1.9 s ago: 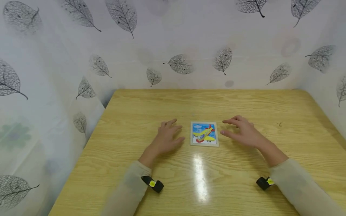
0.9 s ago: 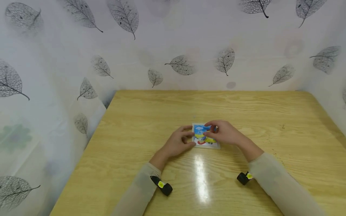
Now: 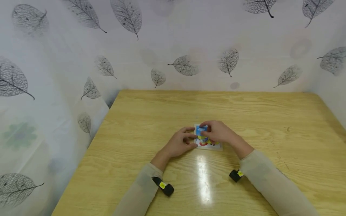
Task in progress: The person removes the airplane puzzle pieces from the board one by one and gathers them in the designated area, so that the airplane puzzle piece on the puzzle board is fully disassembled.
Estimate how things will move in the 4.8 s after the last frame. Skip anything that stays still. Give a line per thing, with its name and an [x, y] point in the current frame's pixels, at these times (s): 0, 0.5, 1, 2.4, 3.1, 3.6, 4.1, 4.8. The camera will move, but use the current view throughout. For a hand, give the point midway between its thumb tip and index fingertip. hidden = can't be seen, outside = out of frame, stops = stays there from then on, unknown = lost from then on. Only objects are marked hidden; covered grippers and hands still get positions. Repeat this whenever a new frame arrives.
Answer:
blue puzzle piece with white cloud: [201, 130] [201, 130] [201, 130] [227, 129] hidden hidden hidden hidden
right hand: [200, 131] [200, 131] [200, 128] [226, 129] [210, 129] [202, 132] [207, 126] [211, 128]

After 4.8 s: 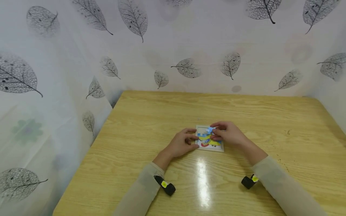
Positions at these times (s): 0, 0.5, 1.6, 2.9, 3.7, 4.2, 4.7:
blue sky puzzle piece: [211, 130] [231, 129] [239, 132] [241, 135] stops
puzzle piece with red airplane tail: [217, 132] [217, 132] [217, 132] [217, 132] [221, 134] [223, 136] [237, 134]
right hand: [212, 129] [231, 129] [237, 130] [213, 134] [218, 134] [222, 134] [236, 132]

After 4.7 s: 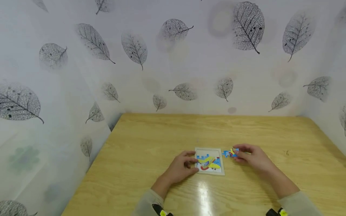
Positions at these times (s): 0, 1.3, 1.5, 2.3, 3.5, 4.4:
puzzle piece with red airplane tail: [235, 152] [253, 154] [254, 155] hidden [254, 154] [254, 154]
right hand: [234, 150] [252, 153] [253, 151] [236, 151] [204, 157] [206, 155]

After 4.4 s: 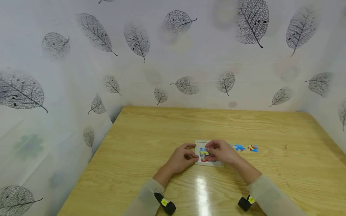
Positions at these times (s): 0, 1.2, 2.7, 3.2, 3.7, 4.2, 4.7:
puzzle piece with yellow wingtip and sky: [204, 152] [227, 154] hidden hidden [227, 155] stops
puzzle piece with yellow fuselage: [209, 152] [209, 152] [208, 151] [217, 151] [237, 153] [242, 155] [243, 156]
right hand: [206, 149] [228, 153] [207, 149] [216, 149] [238, 151] [242, 155] [224, 151]

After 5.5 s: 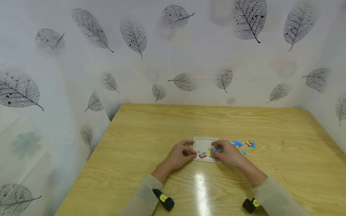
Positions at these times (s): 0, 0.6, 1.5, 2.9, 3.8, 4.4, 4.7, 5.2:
blue puzzle piece with wing section: [215, 149] [216, 149] [214, 149] [256, 153] stops
right hand: [211, 151] [213, 149] [213, 148] [254, 152] [236, 149] [205, 150] [198, 152] [199, 151]

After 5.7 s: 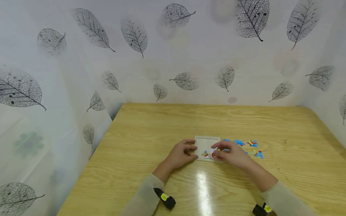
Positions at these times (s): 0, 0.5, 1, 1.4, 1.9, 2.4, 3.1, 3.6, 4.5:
white puzzle piece with red airplane nose: [214, 154] [229, 160] stops
puzzle piece with airplane belly and window: [207, 155] [207, 155] [207, 155] [207, 155] [207, 155] [208, 155] [215, 154] [236, 158] hidden
right hand: [213, 150] [228, 159] [227, 160] [224, 155] [210, 153] [209, 156] [218, 152] [237, 156] [228, 156]

